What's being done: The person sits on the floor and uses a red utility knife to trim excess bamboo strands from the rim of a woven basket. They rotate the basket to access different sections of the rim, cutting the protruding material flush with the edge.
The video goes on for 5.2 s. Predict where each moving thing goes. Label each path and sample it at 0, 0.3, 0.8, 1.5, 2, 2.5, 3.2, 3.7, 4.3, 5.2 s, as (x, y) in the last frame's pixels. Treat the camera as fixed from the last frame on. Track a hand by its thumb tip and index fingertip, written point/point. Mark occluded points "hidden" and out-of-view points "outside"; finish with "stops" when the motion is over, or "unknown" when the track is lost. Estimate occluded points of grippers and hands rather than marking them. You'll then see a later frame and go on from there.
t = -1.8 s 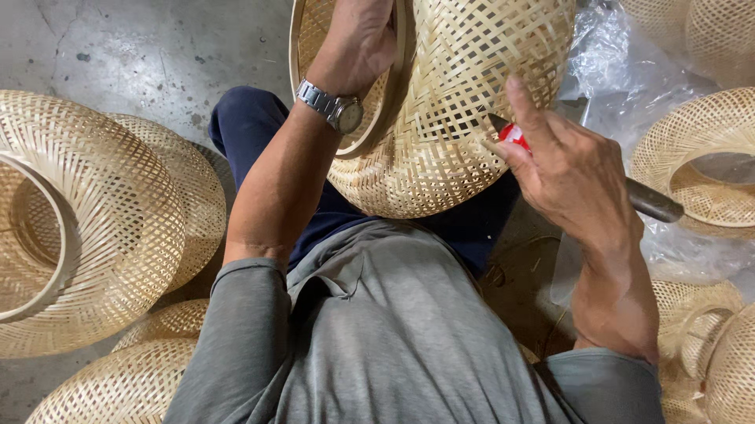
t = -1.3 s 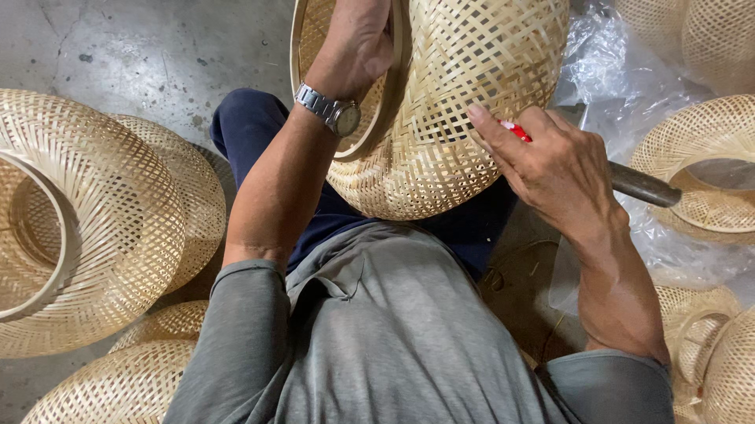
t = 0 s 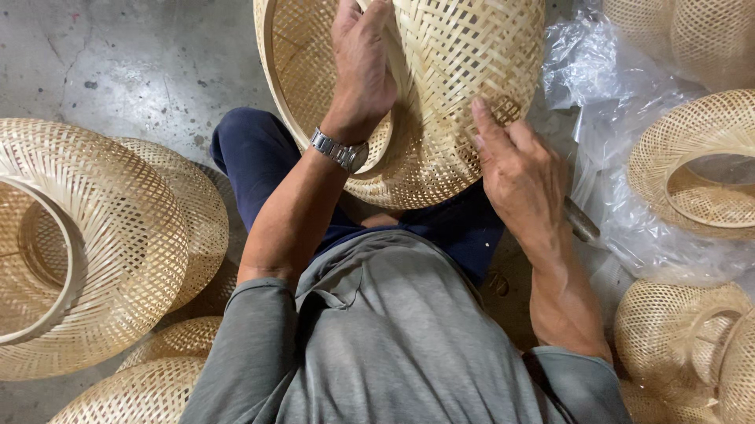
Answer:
woven bamboo basket: (407, 71) (416, 71) (420, 56) (383, 59) (400, 70) (405, 77) (401, 80) (398, 85) (377, 57) (375, 51)
red utility knife with long dark handle: (549, 188) (541, 187) (567, 135) (530, 140) (552, 137) (555, 134) (559, 131) (550, 135) (475, 172) (468, 168)
left hand: (386, 4)/outside (386, 9)/outside (368, 14)/outside (388, 58)/(386, 13) (397, 69)/(398, 33) (390, 70)/(397, 37) (395, 72)/(400, 38) (390, 72)/(395, 41) (409, 87)/(381, 51) (431, 94)/(403, 65)
right hand: (477, 145)/(478, 100) (481, 156)/(470, 124) (562, 89)/(545, 97) (470, 114)/(490, 54) (469, 120)/(480, 50) (490, 99)/(478, 61) (474, 130)/(460, 75) (467, 128)/(441, 103) (459, 122)/(488, 69) (470, 114)/(493, 79)

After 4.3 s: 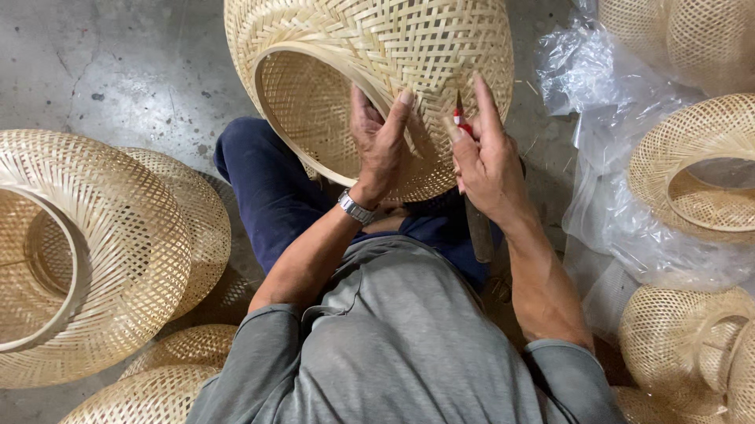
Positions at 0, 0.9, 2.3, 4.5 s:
woven bamboo basket: (372, 65) (370, 59) (416, 77) (442, 42)
red utility knife with long dark handle: (471, 177) (465, 172) (589, 148) (516, 160)
left hand: (404, 94)/(376, 59) (426, 100)/(399, 72) (418, 81)/(420, 29) outside
right hand: (454, 128)/(482, 75) (465, 119)/(487, 84) (486, 142)/(475, 84) (520, 104)/(514, 92)

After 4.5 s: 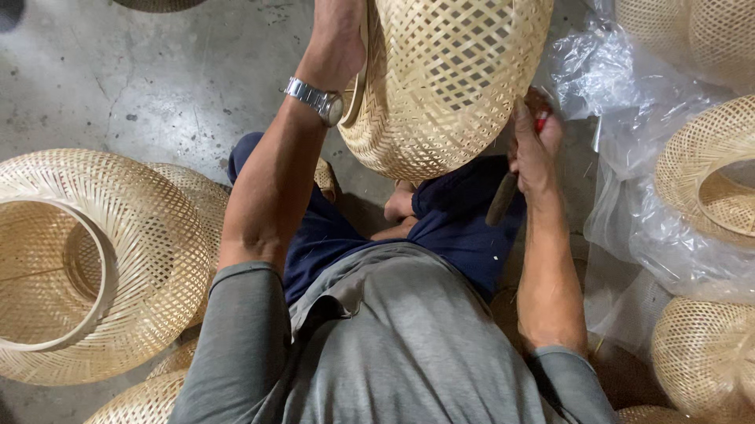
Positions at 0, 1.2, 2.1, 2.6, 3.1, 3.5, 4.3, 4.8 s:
woven bamboo basket: (442, 53) (432, 50) (440, 30) (418, 54) (430, 44) (435, 60) (444, 47) (428, 44)
red utility knife with long dark handle: (520, 163) (513, 140) (509, 167) (474, 194) (523, 111) (523, 90) (530, 109) (527, 131)
left hand: outside outside (337, 60)/(362, 63) (310, 77)/(343, 72) (322, 78)/(345, 67) (330, 99)/(351, 87) outside/(369, 6) outside
right hand: (520, 107)/(516, 97) (455, 136)/(471, 106) (477, 148)/(503, 108) (431, 187)/(479, 130) (538, 27)/(520, 57) (539, 23)/(520, 34) (524, 58)/(521, 78) (504, 87)/(501, 100)

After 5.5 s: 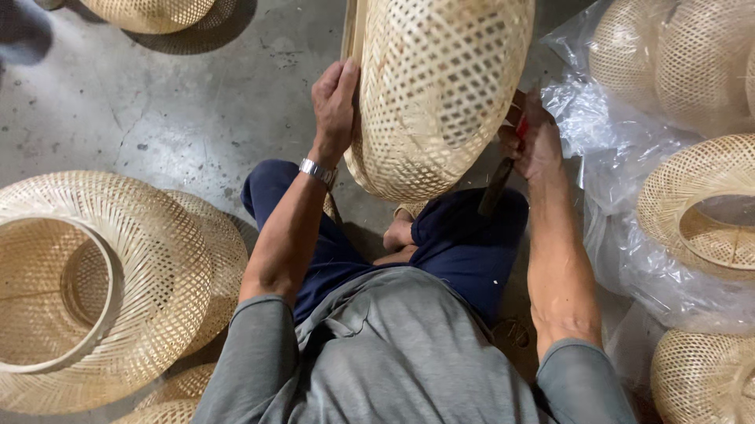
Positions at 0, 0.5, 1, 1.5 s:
woven bamboo basket: (439, 68) (430, 77) (431, 67) (412, 37)
red utility knife with long dark handle: (511, 153) (513, 156) (504, 176) (461, 237)
left hand: (350, 65)/(362, 76) (313, 55)/(365, 87) (340, 70)/(366, 72) (320, 56)/(344, 57)
right hand: (538, 88)/(503, 99) (522, 107)/(513, 118) (508, 137)/(511, 142) (458, 196)/(447, 197)

